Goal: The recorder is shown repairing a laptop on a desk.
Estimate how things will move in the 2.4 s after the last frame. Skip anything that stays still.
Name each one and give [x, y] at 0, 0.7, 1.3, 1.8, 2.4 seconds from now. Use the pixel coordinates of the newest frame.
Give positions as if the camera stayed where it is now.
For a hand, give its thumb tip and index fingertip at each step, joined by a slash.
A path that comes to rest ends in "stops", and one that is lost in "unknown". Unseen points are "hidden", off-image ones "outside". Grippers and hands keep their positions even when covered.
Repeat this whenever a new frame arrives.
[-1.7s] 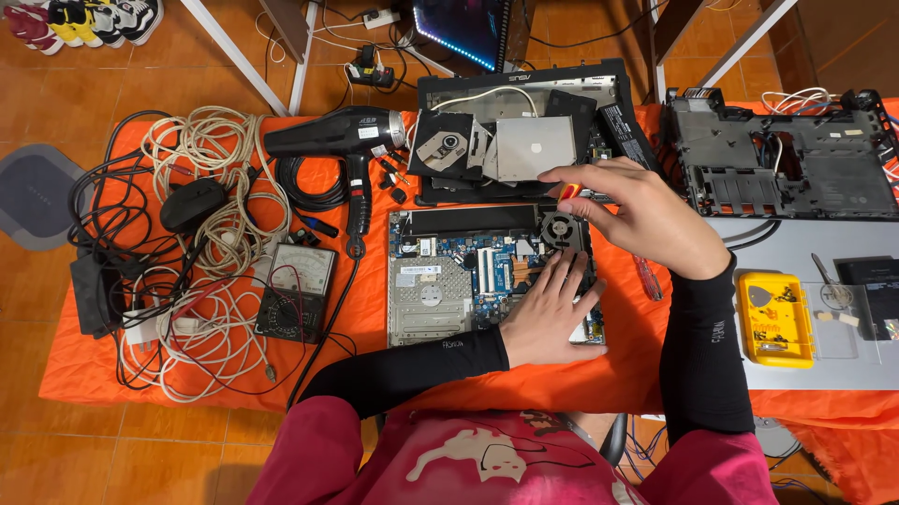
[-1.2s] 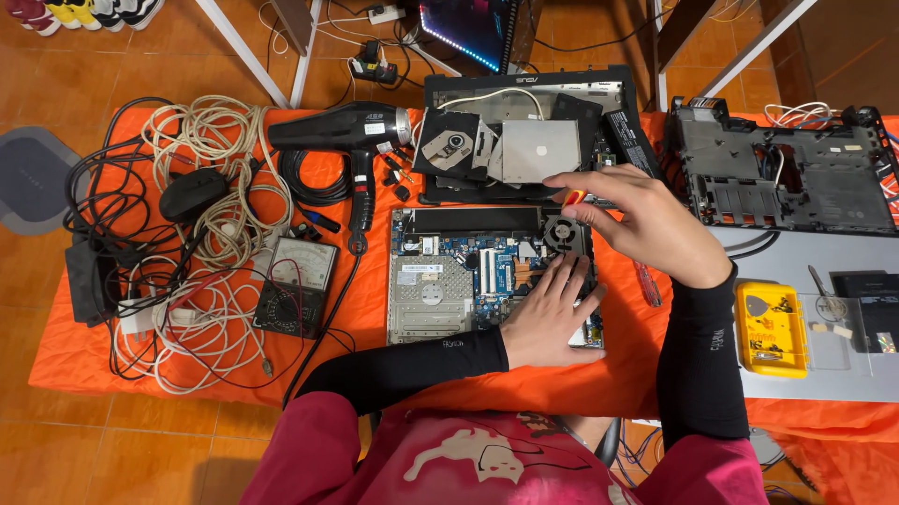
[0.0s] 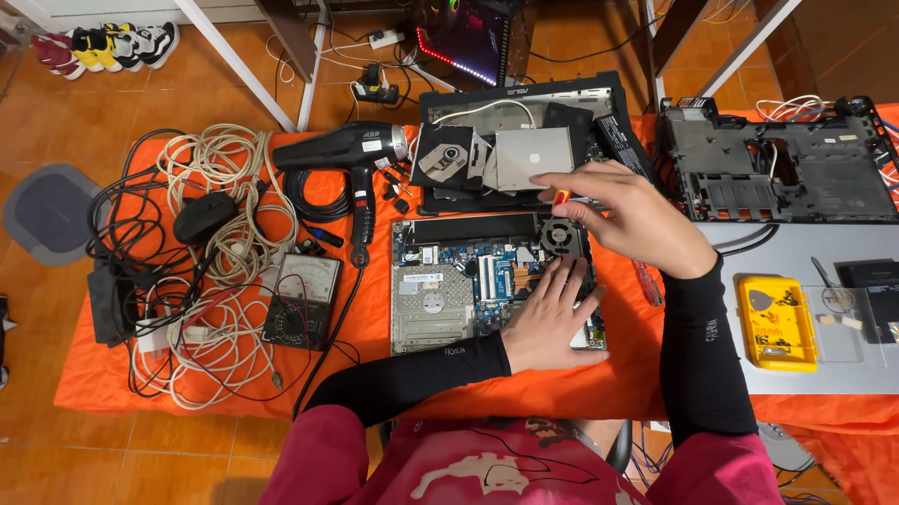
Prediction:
long screwdriver with red and yellow handle: [558, 199] [575, 189] [700, 137] [756, 125] [776, 110]
right hand: [556, 217]/[536, 179] [569, 208]/[557, 174] [709, 132]/[751, 93] [816, 123]/[808, 109] [853, 129]/[807, 125]

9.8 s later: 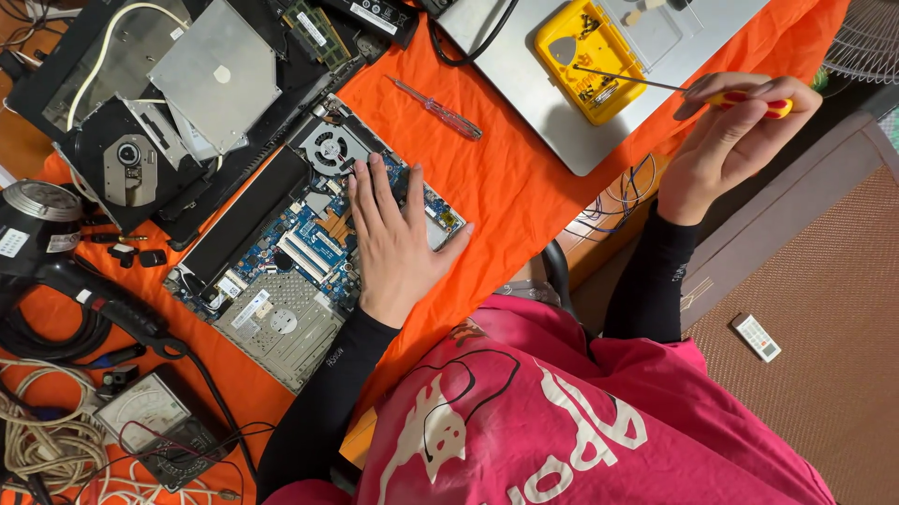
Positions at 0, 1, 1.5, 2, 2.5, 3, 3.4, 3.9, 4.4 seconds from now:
long screwdriver with red and yellow handle: [684, 90] [690, 95] [692, 95] [700, 95] [711, 94] [708, 93] [710, 89] [625, 54] [447, 78]
right hand: [758, 107]/[756, 93] [768, 105]/[766, 97] [773, 109]/[769, 97] [791, 110]/[780, 97] [805, 108]/[792, 95] [801, 108]/[787, 93] [807, 101]/[796, 88] [722, 60]/[675, 67] [516, 35]/[498, 34]

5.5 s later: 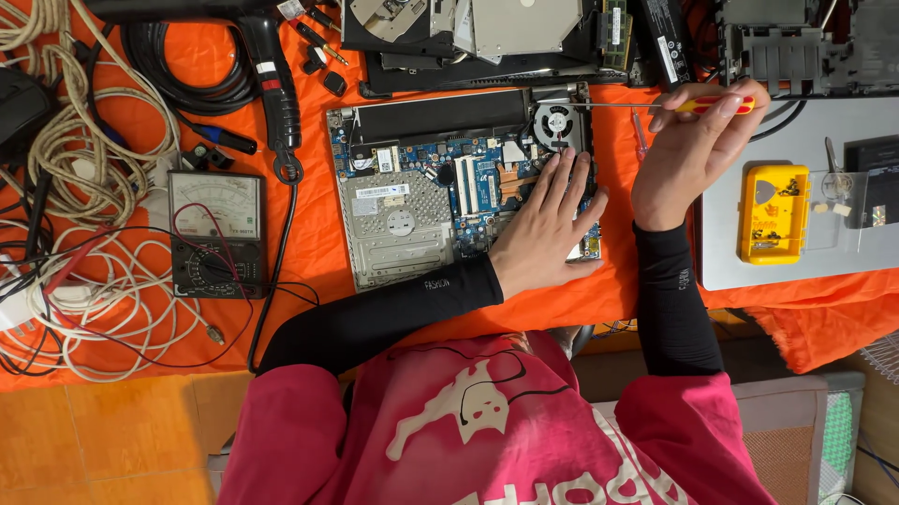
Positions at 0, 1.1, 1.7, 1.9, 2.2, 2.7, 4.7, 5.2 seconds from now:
long screwdriver with red and yellow handle: [649, 105] [637, 105] [650, 108] [644, 111] [644, 111] [649, 97] [626, 18] [639, 32]
right hand: [735, 103]/[717, 97] [714, 104]/[700, 100] [730, 111]/[715, 109] [722, 113]/[712, 107] [722, 112]/[710, 106] [703, 85]/[702, 83] [632, 19]/outside [649, 36]/outside

